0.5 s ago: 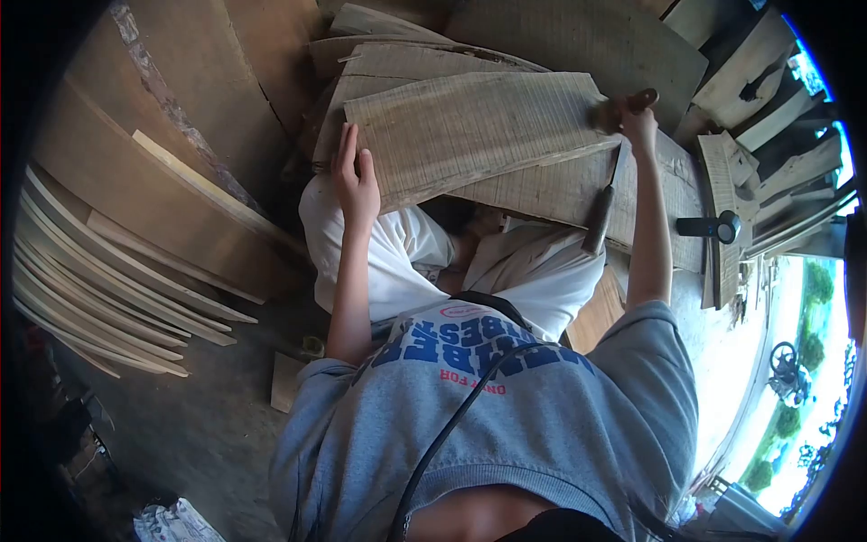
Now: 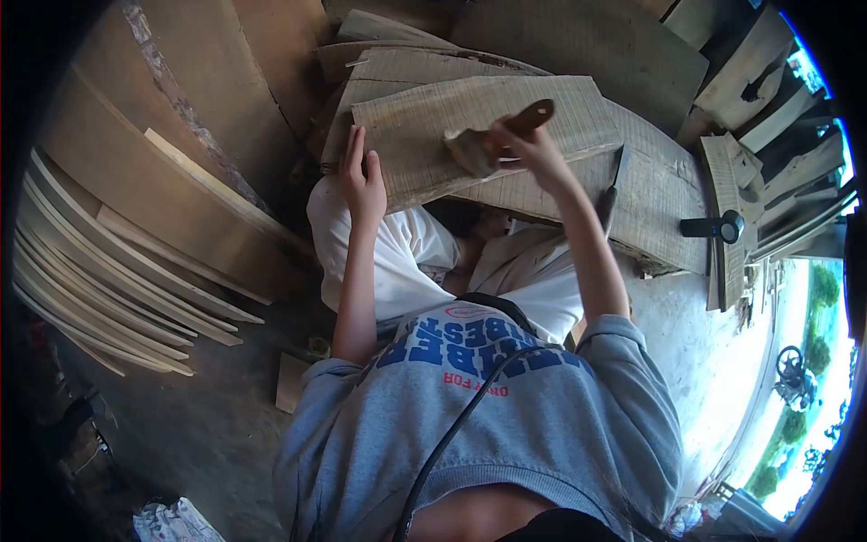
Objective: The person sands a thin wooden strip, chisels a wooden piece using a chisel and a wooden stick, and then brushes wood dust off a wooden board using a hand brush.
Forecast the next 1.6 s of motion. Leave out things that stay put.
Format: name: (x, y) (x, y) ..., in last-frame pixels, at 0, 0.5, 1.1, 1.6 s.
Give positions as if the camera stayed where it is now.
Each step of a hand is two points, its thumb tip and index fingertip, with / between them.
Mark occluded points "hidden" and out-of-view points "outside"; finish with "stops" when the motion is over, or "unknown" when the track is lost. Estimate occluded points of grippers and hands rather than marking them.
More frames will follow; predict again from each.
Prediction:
wooden-handled paint brush: (496, 140) (574, 119) (595, 121) (487, 125)
right hand: (501, 128)/(497, 124) (570, 112)/(578, 118) (592, 105)/(591, 112) (501, 118)/(494, 88)

